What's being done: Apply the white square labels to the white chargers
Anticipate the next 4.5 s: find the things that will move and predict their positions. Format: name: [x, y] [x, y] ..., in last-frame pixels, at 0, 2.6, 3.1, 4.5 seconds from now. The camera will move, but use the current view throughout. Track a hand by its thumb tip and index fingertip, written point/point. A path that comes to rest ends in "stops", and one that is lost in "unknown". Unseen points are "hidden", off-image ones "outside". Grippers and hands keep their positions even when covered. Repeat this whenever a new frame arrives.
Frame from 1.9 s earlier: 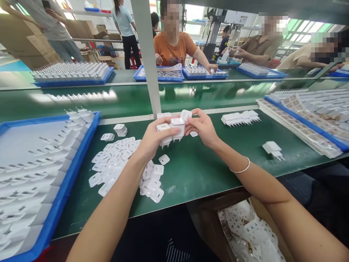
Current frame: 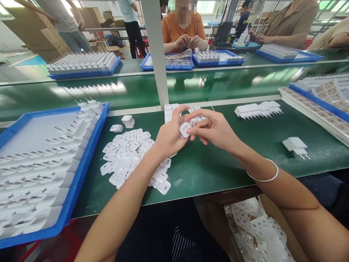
left hand: [193, 133]/[189, 110] [75, 136]/[74, 136] [44, 156]/[67, 150] [67, 129]/[76, 133]
right hand: [187, 131]/[187, 124] [181, 135]/[182, 131] [180, 139]/[181, 136] [181, 141]/[182, 140]

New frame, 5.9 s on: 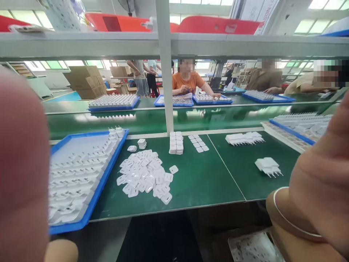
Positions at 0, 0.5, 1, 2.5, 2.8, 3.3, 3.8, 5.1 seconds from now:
sheet of white labels: [198, 143] [198, 143] [196, 139] [187, 150] [191, 153] [192, 154] [194, 164] [187, 154]

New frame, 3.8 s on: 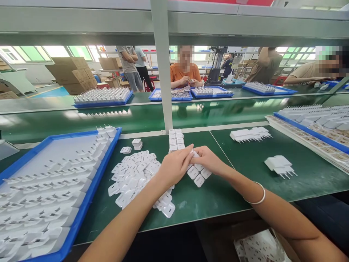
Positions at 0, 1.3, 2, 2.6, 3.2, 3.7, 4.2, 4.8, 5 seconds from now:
sheet of white labels: [198, 170] [190, 158] hidden hidden hidden hidden hidden hidden hidden
clear plastic film: hidden [174, 153] [190, 127] hidden hidden hidden hidden hidden hidden
pair of white chargers: [279, 166] [279, 166] [279, 166] [279, 166] [267, 161] [242, 157] [237, 162] [145, 143] [140, 144]
left hand: [190, 153]/[194, 146] [170, 141]/[167, 153] [156, 167]/[156, 167] [160, 149]/[155, 150] [182, 155]/[179, 158] [184, 158]/[184, 159] [200, 163]/[199, 158] [164, 135]/[161, 126] [162, 135]/[161, 129]
right hand: [184, 162]/[190, 164] [187, 159]/[182, 153] [197, 127]/[193, 127] [203, 126]/[204, 121] [254, 161]/[269, 150] [232, 160]/[244, 147] [227, 161]/[241, 154] [162, 143]/[165, 126] [159, 143]/[160, 129]

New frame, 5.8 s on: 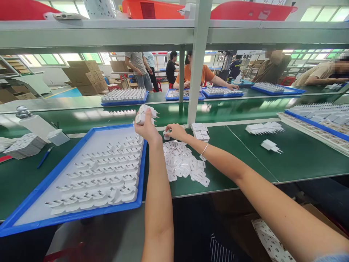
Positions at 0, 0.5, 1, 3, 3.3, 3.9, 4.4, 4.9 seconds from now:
sheet of white labels: hidden hidden [188, 118] [209, 122] [219, 131] [212, 128] stops
pair of white chargers: [146, 115] [149, 114] [173, 114] [234, 132] [240, 141] [225, 134] [224, 132] [222, 132]
left hand: [148, 109]/[141, 112] [151, 109]/[144, 112] [171, 108]/[169, 110] [226, 132]/[222, 126] [232, 150]/[229, 141] [222, 148]/[222, 138] [224, 146]/[221, 135] [224, 145]/[219, 137]
right hand: [165, 133]/[165, 130] [165, 132]/[166, 130] [188, 122]/[190, 121] unknown

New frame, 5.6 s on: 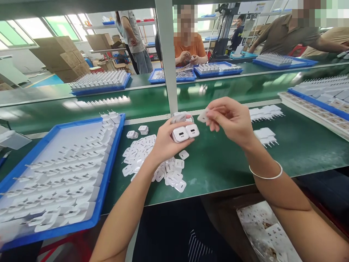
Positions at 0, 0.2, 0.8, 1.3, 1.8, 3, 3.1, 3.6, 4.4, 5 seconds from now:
sheet of white labels: [181, 118] [181, 117] [183, 119] [184, 121] [183, 119] [188, 122] [187, 122] [187, 126] stops
pair of white chargers: [185, 132] [186, 133] [188, 136] [189, 137] [187, 134] [191, 138] [191, 136] [191, 140] stops
white square label: [204, 116] [195, 130] [196, 134] [196, 134] [193, 132] [198, 136] [198, 135] hidden hidden hidden
white square label: hidden hidden hidden hidden hidden [201, 120] [204, 118] [189, 140] stops
left hand: [195, 141]/[195, 125] [194, 141]/[195, 125] [197, 143]/[198, 127] [197, 143]/[200, 129] [197, 143]/[198, 127] [199, 147]/[199, 131] [198, 146]/[199, 131] [199, 147]/[200, 137] [198, 147]/[201, 141] [196, 146]/[199, 141]
right hand: [206, 114]/[205, 114] [198, 128]/[196, 128] [195, 132]/[194, 132] [195, 134]/[201, 127] [193, 136]/[193, 120] [199, 119]/[199, 117] [201, 118]/[202, 118] [190, 141]/[193, 141] [189, 141]/[189, 141] [189, 141]/[190, 139]

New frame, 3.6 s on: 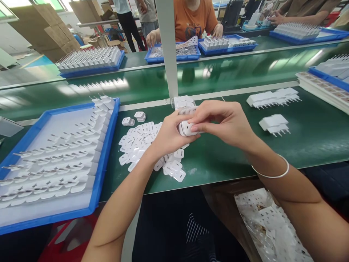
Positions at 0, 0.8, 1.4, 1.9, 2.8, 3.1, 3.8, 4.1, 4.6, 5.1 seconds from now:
sheet of white labels: [187, 111] [187, 113] [186, 112] [187, 113] [191, 107] [192, 108] [191, 106] [181, 101] [155, 209] [106, 253]
pair of white chargers: [191, 128] [192, 130] [192, 130] [193, 130] [194, 128] [195, 127] [195, 126] [189, 124] [171, 241] [70, 115]
white square label: hidden hidden hidden hidden [203, 122] [203, 123] [205, 122] [199, 120] [182, 234] hidden
white square label: [188, 128] [189, 130] [189, 129] [190, 130] [188, 131] [188, 130] [186, 129] [179, 128] [157, 249] hidden
left hand: [200, 136]/[202, 124] [199, 136]/[202, 129] [197, 134]/[200, 129] [196, 134]/[200, 129] [204, 132]/[207, 115] [202, 132]/[207, 117] [206, 135]/[206, 115] [203, 134]/[202, 110] [189, 241]/[179, 225] outside/[118, 249]
right hand: [190, 129]/[193, 130] [189, 129]/[188, 129] [189, 129]/[190, 127] [189, 129]/[190, 128] [190, 121]/[197, 91] [185, 130]/[193, 88] [196, 126]/[191, 84] [204, 101]/[183, 110] [186, 232]/[157, 211] [63, 128]/[68, 112]

